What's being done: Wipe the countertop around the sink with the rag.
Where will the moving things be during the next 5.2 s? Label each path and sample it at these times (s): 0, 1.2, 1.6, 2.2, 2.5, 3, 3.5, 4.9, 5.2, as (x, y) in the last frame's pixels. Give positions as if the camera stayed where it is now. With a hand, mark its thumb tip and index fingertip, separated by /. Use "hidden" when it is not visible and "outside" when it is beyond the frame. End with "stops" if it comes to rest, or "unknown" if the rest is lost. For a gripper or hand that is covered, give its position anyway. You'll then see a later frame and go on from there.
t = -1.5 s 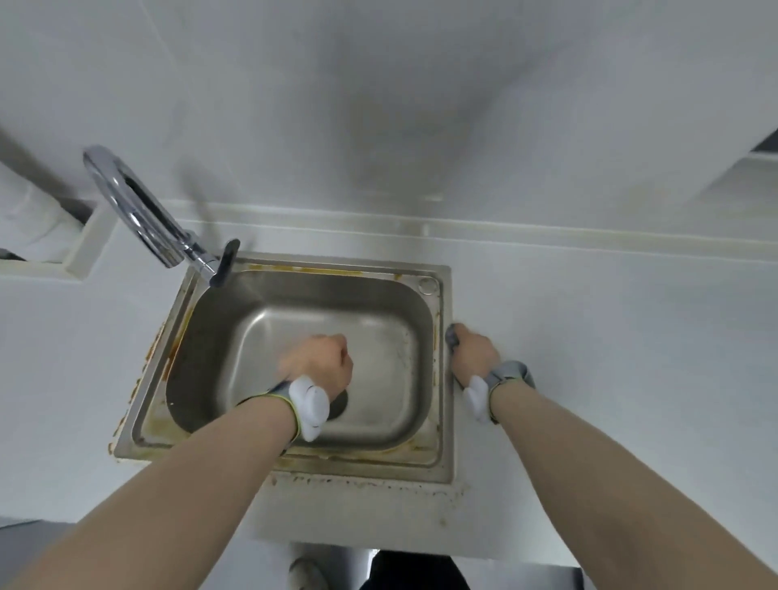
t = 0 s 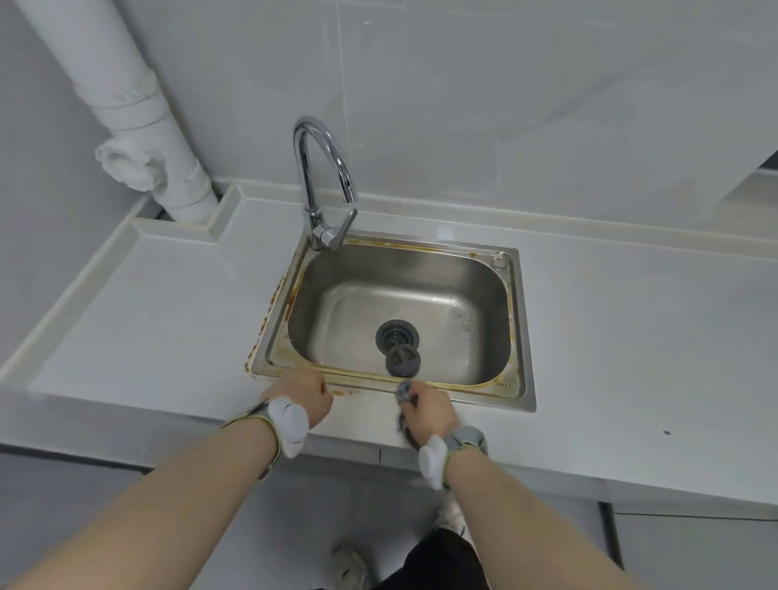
blue-gray rag: (405, 394) (413, 398) (522, 401) (535, 339) (533, 319) (537, 397) (385, 395) (300, 406) (226, 379)
left hand: (322, 387)/(318, 401) (373, 371)/(372, 379) (409, 351)/(409, 359) (418, 345)/(420, 353) (392, 356)/(390, 364) (332, 396)/(327, 414) (234, 421)/(233, 436) (191, 415)/(197, 417) (184, 405)/(193, 400)
right hand: (404, 399)/(405, 404) (421, 400)/(418, 403) (525, 406)/(521, 405) (542, 344)/(537, 339) (539, 327)/(533, 320) (537, 406)/(544, 402) (385, 398)/(390, 395) (303, 409)/(304, 403) (229, 380)/(234, 377)

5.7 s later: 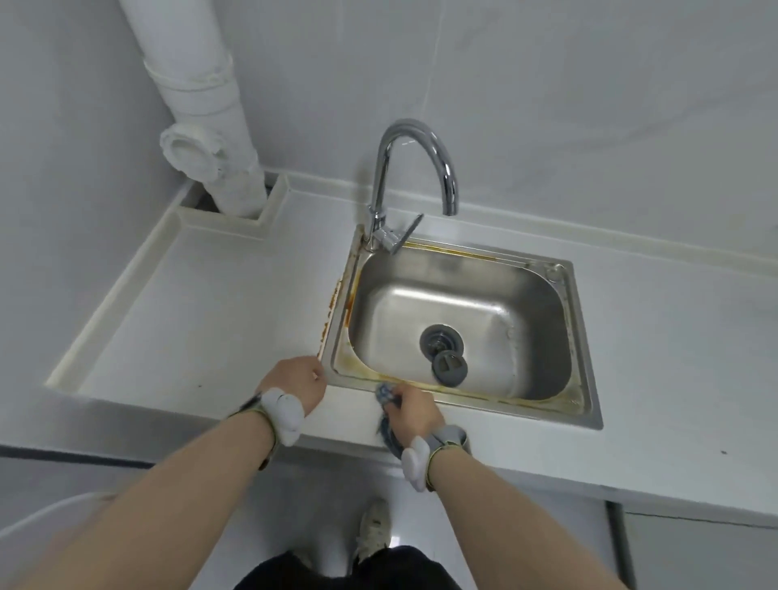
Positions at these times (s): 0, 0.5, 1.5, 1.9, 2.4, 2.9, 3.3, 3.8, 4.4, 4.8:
blue-gray rag: (387, 399) (518, 428) (463, 412) (507, 411) (391, 388) (553, 416) (413, 385) (432, 397) (554, 420) (470, 402)
left hand: (317, 371)/(321, 371) (339, 408)/(342, 405) (295, 440)/(289, 421) (295, 431)/(293, 406) (298, 430)/(289, 396) (303, 425)/(293, 403) (301, 440)/(290, 419) (302, 448)/(290, 410) (294, 427)/(277, 390) (316, 404)/(249, 363)
right hand: (387, 397)/(388, 397) (514, 425)/(514, 437) (464, 415)/(464, 417) (507, 408)/(503, 409) (400, 402)/(394, 385) (559, 430)/(550, 420) (414, 403)/(414, 383) (439, 395)/(432, 392) (552, 443)/(562, 422) (477, 413)/(481, 395)

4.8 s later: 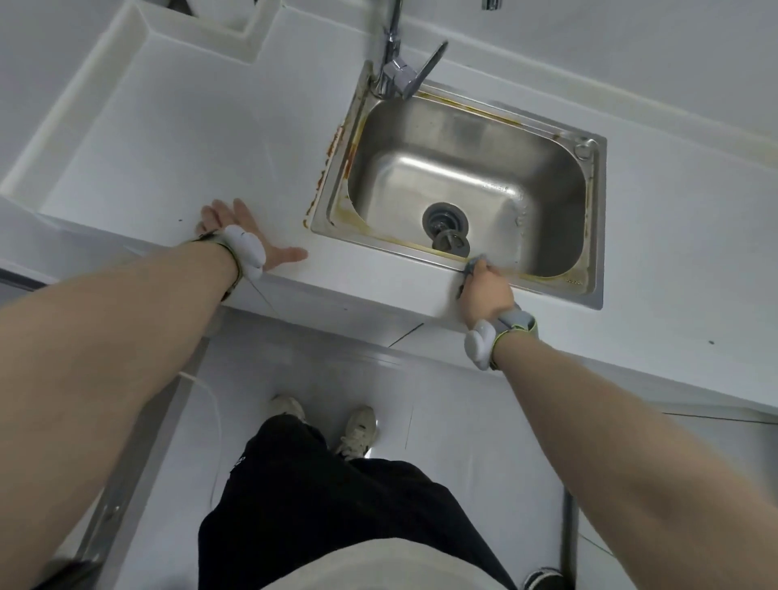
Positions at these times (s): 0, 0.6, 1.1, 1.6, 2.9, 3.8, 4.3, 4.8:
blue-gray rag: (468, 270) (353, 243) (528, 298) (319, 249) (341, 242) (541, 309) (492, 296) (335, 249)
right hand: (474, 280)/(480, 264) (358, 242)/(354, 237) (539, 288)/(546, 289) (325, 228)/(326, 232) (345, 226)/(352, 228) (559, 295)/(565, 293) (499, 297)/(504, 298) (345, 254)/(346, 244)

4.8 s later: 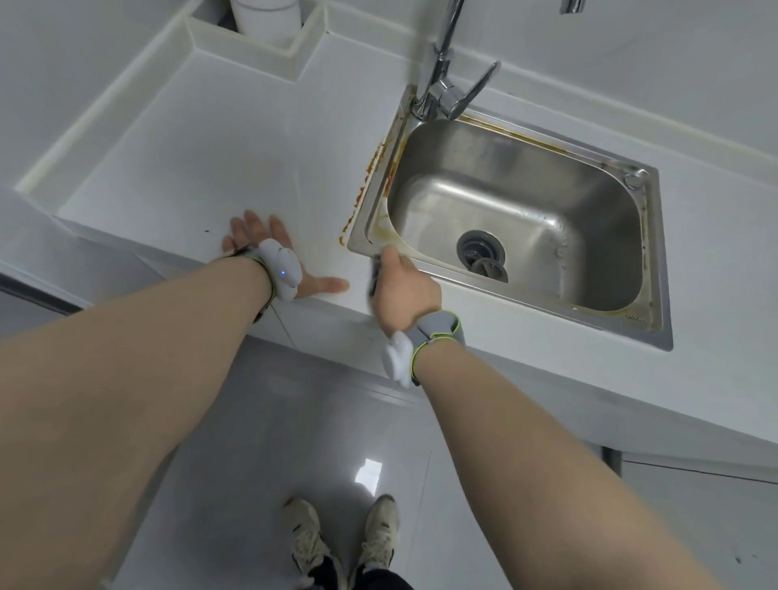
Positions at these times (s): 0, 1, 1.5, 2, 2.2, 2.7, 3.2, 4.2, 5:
blue-gray rag: (374, 270) (348, 205) (357, 190) (345, 225) (350, 208) (353, 195) (356, 183) (384, 154) (388, 98)
left hand: (350, 280)/(269, 219) (348, 280)/(270, 220) (284, 155)/(272, 140) (293, 156)/(275, 141) (291, 153)/(275, 140) (291, 156)/(275, 139) (291, 155)/(275, 137) (292, 152)/(276, 139) (292, 147)/(275, 137)
right hand: (385, 277)/(386, 266) (364, 200)/(358, 185) (351, 211)/(347, 195) (356, 200)/(355, 196) (367, 168)/(365, 171) (370, 161)/(369, 165) (377, 150)/(376, 151) (372, 103)/(374, 105) (394, 108)/(402, 100)

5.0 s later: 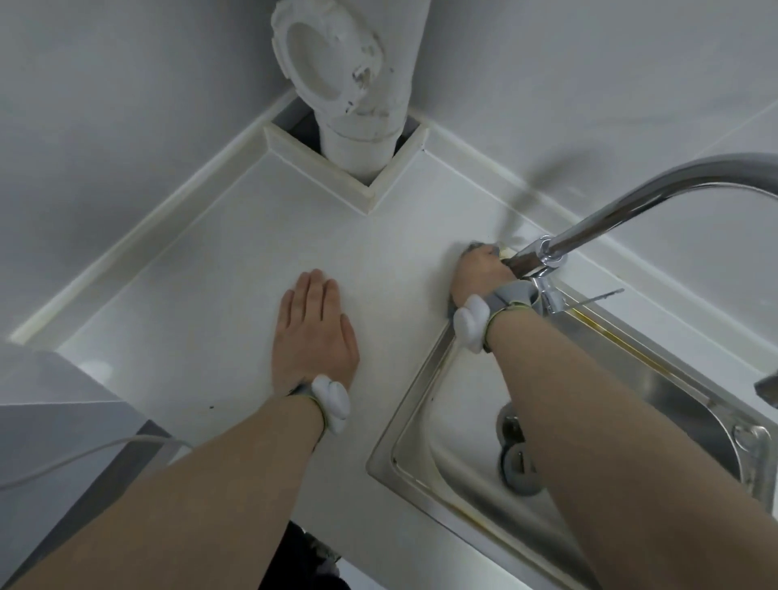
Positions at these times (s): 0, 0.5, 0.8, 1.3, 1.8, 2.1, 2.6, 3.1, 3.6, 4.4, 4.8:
blue-gray rag: (469, 252) (452, 282) (442, 284) (423, 313) (431, 315) (404, 383) (452, 318) (410, 414) (471, 306) (406, 430) (466, 484)
left hand: (338, 313)/(324, 285) (337, 316)/(324, 286) (337, 315)/(323, 285) (337, 317)/(324, 286) (333, 316)/(320, 285) (335, 317)/(322, 288) (337, 311)/(325, 281) (333, 316)/(322, 286) (337, 317)/(324, 284) (334, 323)/(322, 292) (391, 406)/(381, 405)
right hand: (472, 269)/(485, 254) (453, 300)/(475, 287) (458, 271)/(460, 273) (454, 286)/(479, 273) (460, 290)/(481, 278) (425, 374)/(439, 342) (485, 309)/(487, 284) (433, 407)/(430, 371) (489, 312)/(486, 284) (410, 443)/(422, 419) (472, 504)/(474, 478)

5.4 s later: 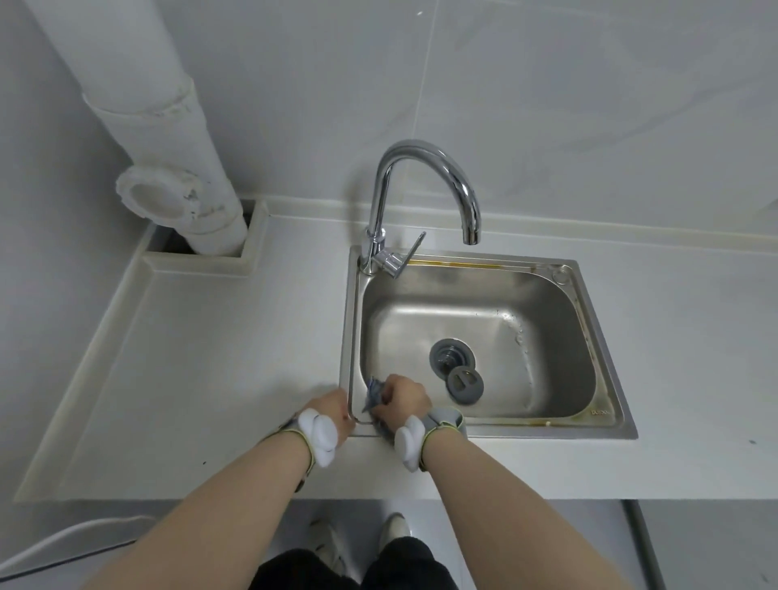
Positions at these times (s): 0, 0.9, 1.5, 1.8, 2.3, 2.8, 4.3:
blue-gray rag: (376, 394) (495, 411) (577, 418) (571, 403) (566, 407) (557, 414) (585, 354)
left hand: (351, 412)/(341, 407) (420, 378)/(408, 386) (487, 386)/(482, 395) (491, 382)/(478, 383) (471, 389)/(452, 397) (479, 401)/(460, 408) (474, 362)/(466, 378)
right hand: (376, 409)/(385, 399) (512, 415)/(508, 407) (582, 407)/(571, 410) (581, 400)/(575, 395) (575, 404)/(568, 401) (569, 414)/(564, 408) (601, 358)/(590, 348)

